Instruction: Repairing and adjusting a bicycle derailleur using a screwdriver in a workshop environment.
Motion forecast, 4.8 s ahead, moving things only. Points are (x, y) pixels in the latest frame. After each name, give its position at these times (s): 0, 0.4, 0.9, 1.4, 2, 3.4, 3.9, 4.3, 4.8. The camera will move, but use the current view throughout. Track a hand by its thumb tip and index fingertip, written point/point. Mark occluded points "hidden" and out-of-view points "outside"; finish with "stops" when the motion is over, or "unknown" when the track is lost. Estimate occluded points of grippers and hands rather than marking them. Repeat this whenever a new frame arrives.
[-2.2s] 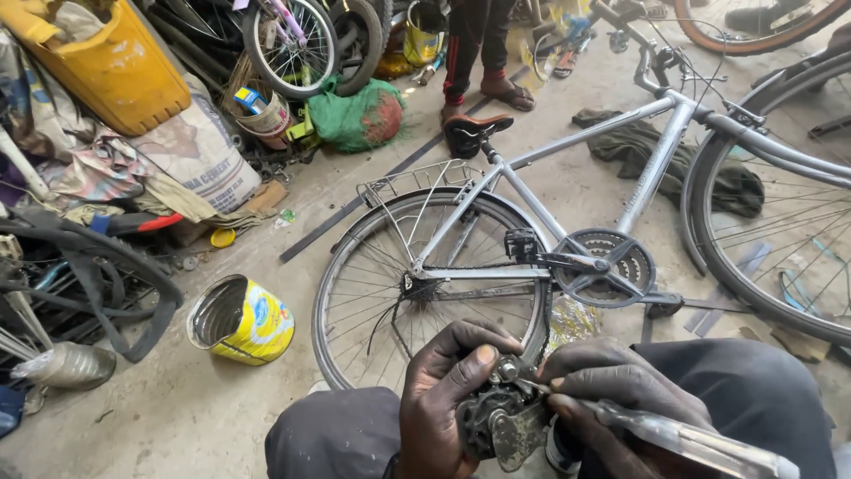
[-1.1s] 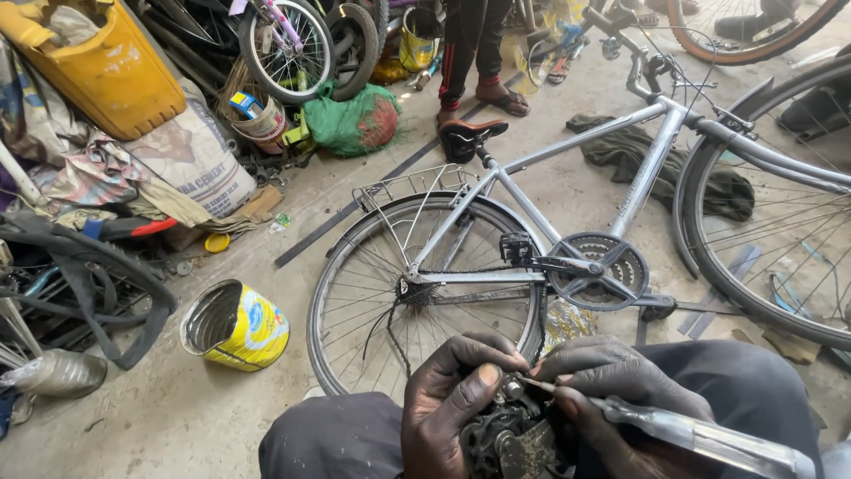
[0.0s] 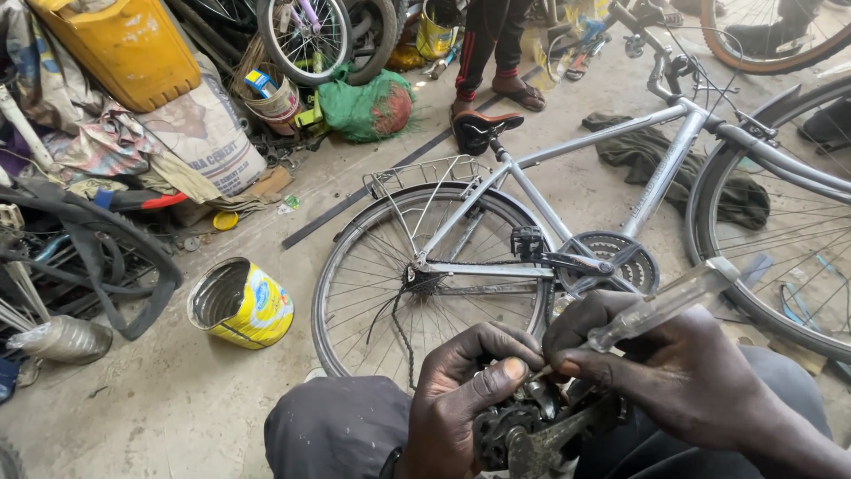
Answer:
greasy metal rear derailleur: (539, 428) (545, 435) (528, 411) (528, 360) (526, 337) (434, 311) (442, 313) (447, 307) (437, 313)
clear-handled screwdriver: (636, 319) (620, 312) (710, 337) (651, 342) (715, 242) (489, 393) (508, 400) (516, 398) (509, 408)
left hand: (517, 368)/(534, 364) (525, 373)/(530, 373) (514, 350)/(520, 348) (486, 332)/(492, 319) (496, 317)/(527, 318) (389, 332)/(448, 278) (397, 334)/(460, 284) (404, 321)/(465, 277) (395, 327)/(454, 278)
right hand: (563, 360)/(549, 354) (555, 369)/(545, 363) (614, 353)/(600, 331) (598, 304)/(581, 282) (561, 292)/(519, 262) (497, 395)/(460, 372) (511, 412)/(495, 376) (487, 389)/(494, 382) (486, 399)/(477, 391)

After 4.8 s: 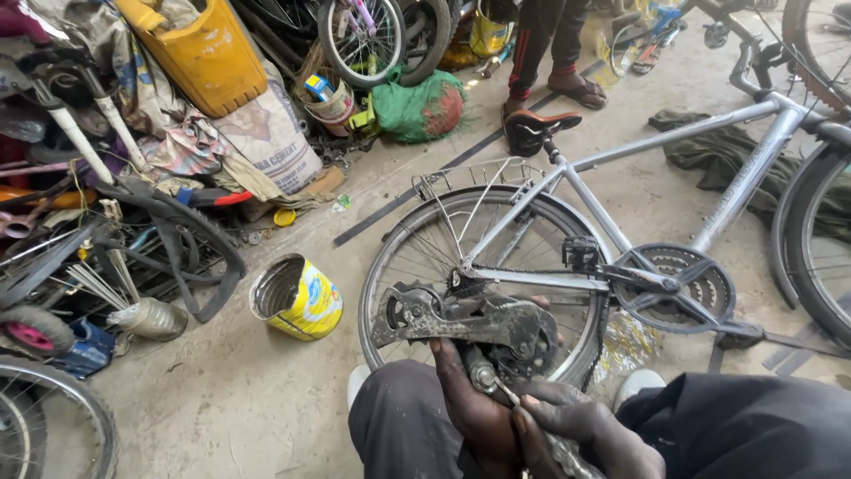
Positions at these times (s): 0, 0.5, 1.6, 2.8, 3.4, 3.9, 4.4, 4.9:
greasy metal rear derailleur: (479, 330) (495, 331) (504, 332) (513, 320) (500, 324) (503, 327) (499, 334) (502, 336)
clear-handled screwdriver: (551, 439) (562, 440) (565, 448) (638, 446) (641, 438) (618, 461) (602, 448) (611, 428)
left hand: (435, 342)/(497, 294) (454, 341)/(502, 304) (468, 333)/(518, 297) (474, 320)/(501, 316) (468, 327)/(482, 338) (472, 338)/(484, 335) (479, 345)/(467, 302) (471, 341)/(463, 295)
right hand: (526, 427)/(517, 418) (526, 405)/(536, 414) (532, 423)/(533, 419) (550, 439)/(547, 395) (624, 445)/(600, 412) (575, 458)/(559, 441) (555, 440)/(547, 416) (558, 433)/(540, 409)

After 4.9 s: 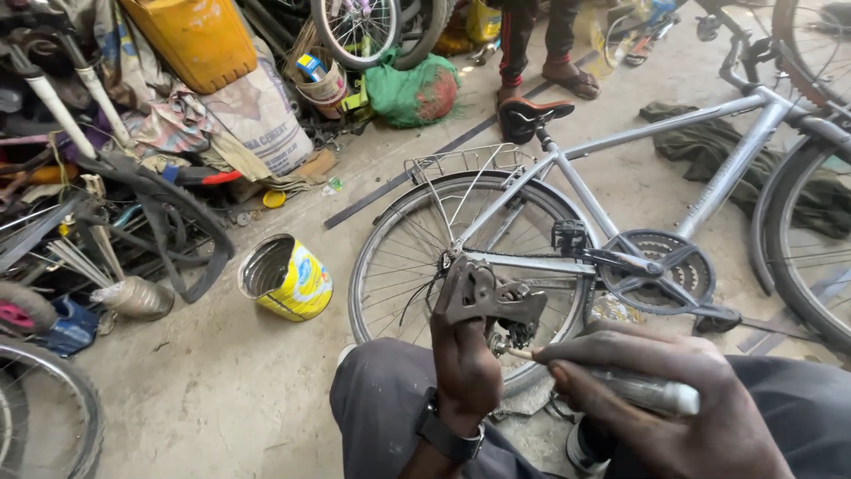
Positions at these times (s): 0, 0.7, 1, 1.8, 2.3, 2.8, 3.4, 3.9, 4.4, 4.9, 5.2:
greasy metal rear derailleur: (497, 303) (490, 298) (482, 303) (495, 300) (431, 293) (426, 312) (427, 334) (436, 349) (457, 352) (454, 338) (460, 338)
clear-handled screwdriver: (605, 378) (610, 375) (598, 376) (564, 341) (569, 361) (521, 352) (479, 365) (482, 370) (490, 369) (491, 370) (487, 375)
left hand: (467, 309)/(459, 264) (446, 316)/(471, 310) (439, 320)/(462, 300) (483, 297)/(520, 292) (405, 292)/(432, 269) (391, 290)/(425, 275) (391, 312)/(426, 307) (400, 329)/(431, 323) (424, 326)/(454, 323) (412, 304)/(457, 316) (429, 299)/(469, 316)
right hand: (554, 385)/(537, 364) (566, 369)/(552, 351) (549, 366)/(547, 362) (520, 347)/(556, 370) (600, 372)/(545, 355) (520, 376)/(507, 354) (496, 392)/(483, 355) (490, 393)/(482, 362) (498, 371)/(518, 407) (499, 369)/(503, 403) (495, 375)/(507, 409)

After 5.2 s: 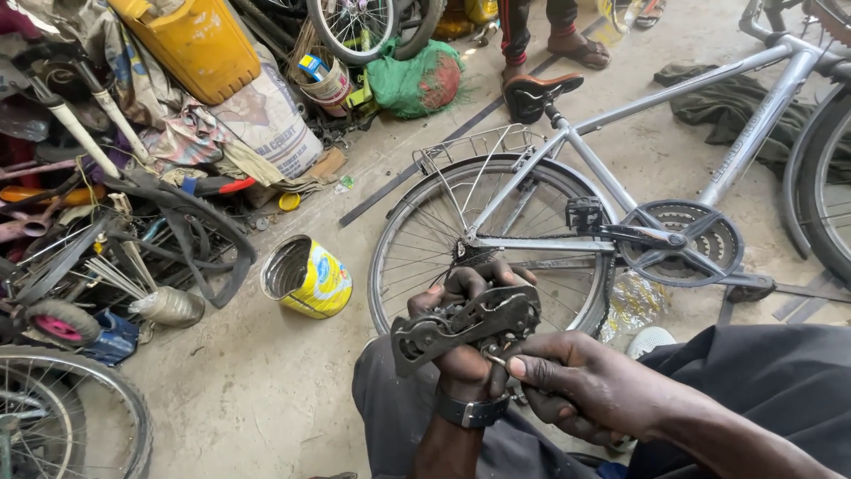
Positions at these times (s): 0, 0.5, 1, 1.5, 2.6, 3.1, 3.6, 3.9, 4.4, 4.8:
greasy metal rear derailleur: (472, 325) (477, 309) (486, 303) (481, 304) hidden hidden (543, 285) (601, 235) (563, 183) (557, 167)
clear-handled screwdriver: (501, 361) (505, 349) (508, 352) (507, 350) (524, 324) (504, 316) (633, 262) (742, 206) (640, 190) (642, 185)
left hand: (439, 287)/(480, 302) (442, 280)/(471, 283) (470, 276)/(510, 269) (446, 278)/(480, 275) unknown
right hand: (509, 360)/(524, 393) (508, 350)/(545, 382) (513, 347)/(555, 389) (514, 351)/(537, 385) (532, 325)/(541, 365) (504, 338)/(496, 315) (618, 269)/(615, 269) (706, 214)/(702, 222) (618, 197)/(589, 175) (616, 191)/(595, 174)

